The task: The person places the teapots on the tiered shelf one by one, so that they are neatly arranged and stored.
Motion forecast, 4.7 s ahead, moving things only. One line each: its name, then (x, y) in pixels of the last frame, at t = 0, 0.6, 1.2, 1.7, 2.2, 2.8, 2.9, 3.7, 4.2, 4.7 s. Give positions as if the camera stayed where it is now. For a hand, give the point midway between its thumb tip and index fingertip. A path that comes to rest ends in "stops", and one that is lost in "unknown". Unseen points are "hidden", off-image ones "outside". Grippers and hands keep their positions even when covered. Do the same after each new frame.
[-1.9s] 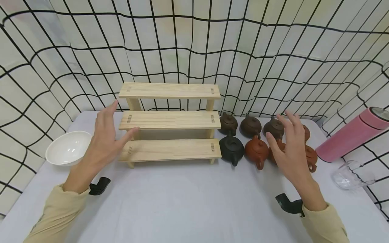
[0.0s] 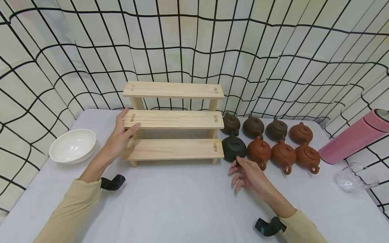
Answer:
black clay teapot: (234, 148) (236, 154) (228, 127) (178, 96) (154, 80) (149, 82) stops
right hand: (226, 162) (233, 168) (232, 147) (183, 112) (153, 93) (142, 94) (141, 93) (133, 93) (148, 95) (190, 119)

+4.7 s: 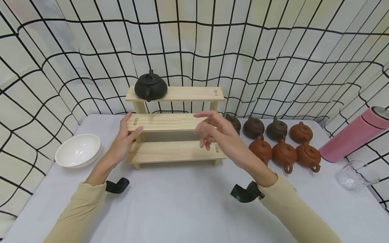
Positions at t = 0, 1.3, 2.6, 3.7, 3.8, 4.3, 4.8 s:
red clay teapot: (260, 150) (260, 150) (256, 152) (203, 70) (199, 70) (187, 83) (186, 85)
right hand: (191, 120) (258, 166) (258, 164) (207, 85) (203, 85) (188, 94) (183, 97)

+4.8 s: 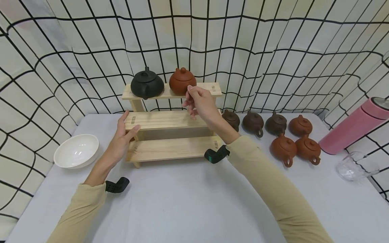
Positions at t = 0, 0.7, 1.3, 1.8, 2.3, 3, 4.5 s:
red clay teapot: (283, 148) (283, 148) (283, 148) (283, 148) (283, 148) (283, 148) (271, 126)
right hand: (180, 94) (173, 94) (185, 94) (221, 135) (273, 157) (279, 161) (266, 143)

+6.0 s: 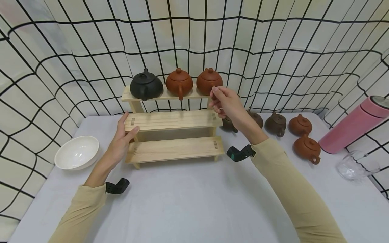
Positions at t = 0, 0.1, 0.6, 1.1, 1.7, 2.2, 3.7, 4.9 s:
red clay teapot: (307, 148) (307, 148) (307, 148) (307, 148) (307, 148) (307, 148) (188, 135) (150, 117)
right hand: (204, 94) (204, 94) (208, 93) (247, 122) (309, 154) (302, 158) (200, 142) (148, 127)

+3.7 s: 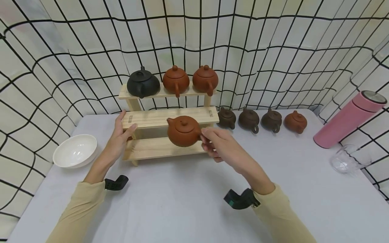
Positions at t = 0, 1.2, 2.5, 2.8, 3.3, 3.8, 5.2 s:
red clay teapot: (184, 131) (147, 115) stops
right hand: (196, 138) (145, 125) (130, 126) (144, 125) (220, 118) (236, 127) (224, 128)

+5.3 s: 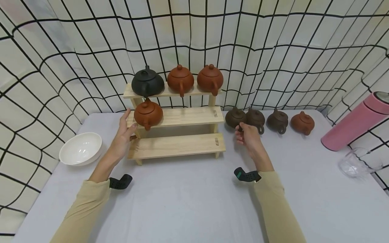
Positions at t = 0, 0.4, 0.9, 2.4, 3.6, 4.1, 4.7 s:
dark brown clay teapot: (235, 118) (237, 110) (203, 114) (179, 112) stops
right hand: (230, 127) (238, 120) (209, 123) (174, 121) (252, 131) (245, 132) (244, 126)

